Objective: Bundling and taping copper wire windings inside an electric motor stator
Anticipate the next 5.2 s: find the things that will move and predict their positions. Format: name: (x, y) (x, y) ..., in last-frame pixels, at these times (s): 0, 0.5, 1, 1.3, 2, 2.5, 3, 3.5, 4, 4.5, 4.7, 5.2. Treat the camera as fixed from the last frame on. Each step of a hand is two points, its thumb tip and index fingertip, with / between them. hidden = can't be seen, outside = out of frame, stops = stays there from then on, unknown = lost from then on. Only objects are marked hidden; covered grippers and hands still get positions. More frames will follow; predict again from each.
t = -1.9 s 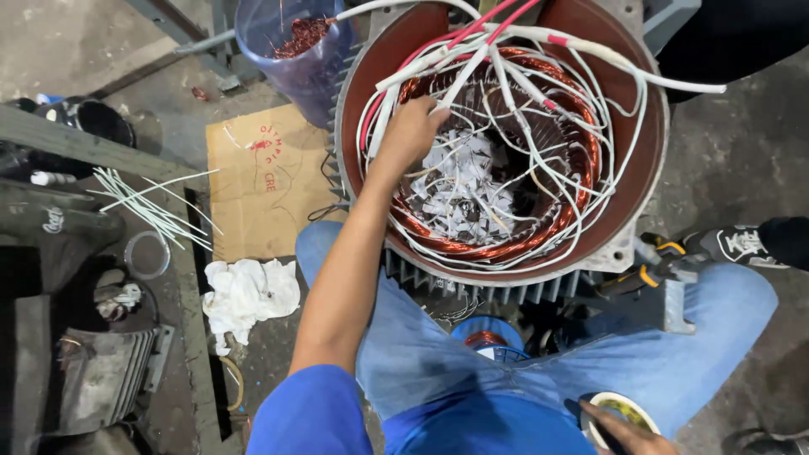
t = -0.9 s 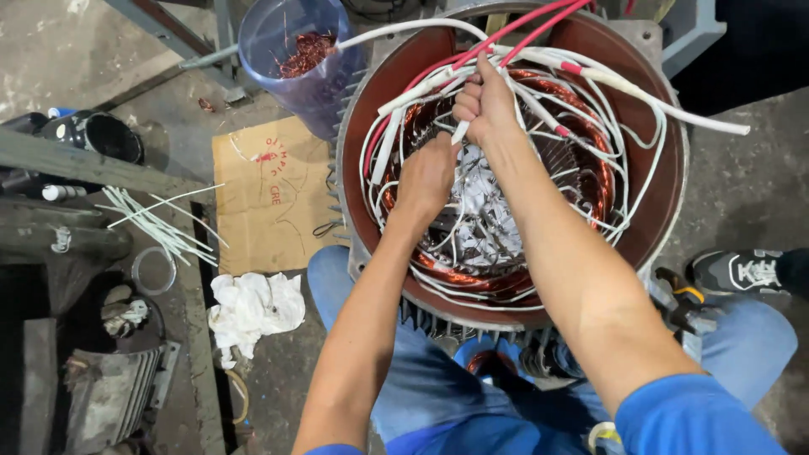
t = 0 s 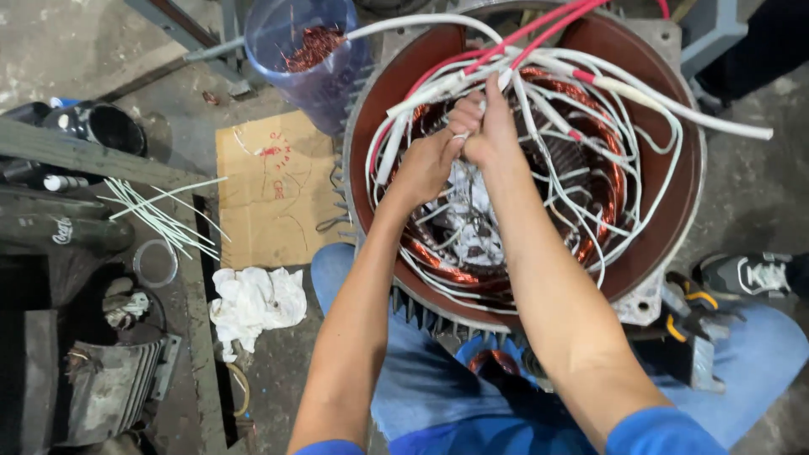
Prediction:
red lead wire with white sleeve: (488, 99) (500, 95) (495, 87) (481, 94) (478, 95) (483, 99) (482, 102) (479, 110) (484, 107) (479, 115) (479, 107) (472, 121)
left hand: (462, 136)/(450, 152) (474, 141)/(459, 152) (470, 149)/(456, 149) (455, 138)/(460, 144) (461, 148)/(462, 164) (471, 152)/(464, 164) (469, 157)/(458, 163) (450, 160)/(437, 175) (440, 160)/(443, 140) (441, 162)/(446, 147) (442, 161)/(446, 145) (436, 167)/(428, 181)
right hand: (494, 59)/(489, 95) (480, 70)/(501, 91) (468, 115)/(479, 110) (496, 88)/(491, 94) (501, 69)/(477, 85) (496, 99)/(477, 98) (500, 73)/(482, 84) (486, 77)/(480, 86) (458, 128)/(465, 141) (472, 143)/(467, 157) (479, 153)/(477, 136) (463, 151)/(451, 124)

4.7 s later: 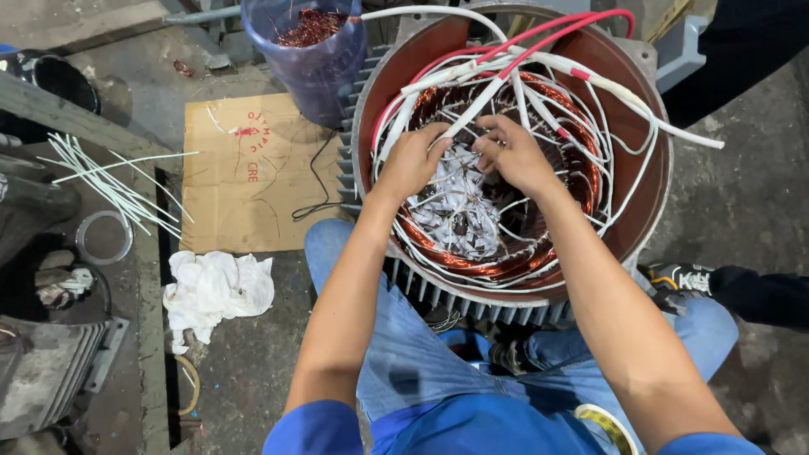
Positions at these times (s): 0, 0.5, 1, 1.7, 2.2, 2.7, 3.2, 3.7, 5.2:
red lead wire with white sleeve: (478, 104) (469, 116) (472, 112) (479, 108) (511, 74) (487, 98) (480, 95) (477, 103) (477, 110)
left hand: (451, 142)/(453, 129) (442, 149)/(432, 163) (445, 144)/(437, 156) (444, 148)/(436, 161) (506, 109)/(484, 112) (477, 116)/(460, 143) (484, 100)/(475, 120) (461, 101)/(464, 127) (472, 134)/(460, 140)
right hand: (481, 141)/(478, 127) (466, 138)/(457, 112) (452, 135)/(447, 133) (456, 119)/(457, 117) (517, 60)/(497, 72) (509, 58)/(500, 62) (497, 59)/(492, 63) (510, 58)/(491, 65) (492, 74)/(478, 76)

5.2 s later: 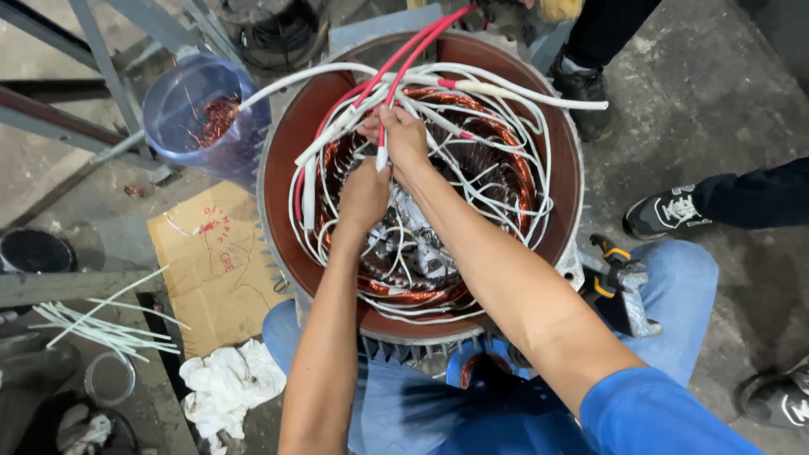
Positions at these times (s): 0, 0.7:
red lead wire with white sleeve: (383, 142) (371, 155)
left hand: (386, 168)/(380, 176) (359, 217)/(351, 224)
right hand: (383, 103)/(373, 108) (345, 139)/(358, 146)

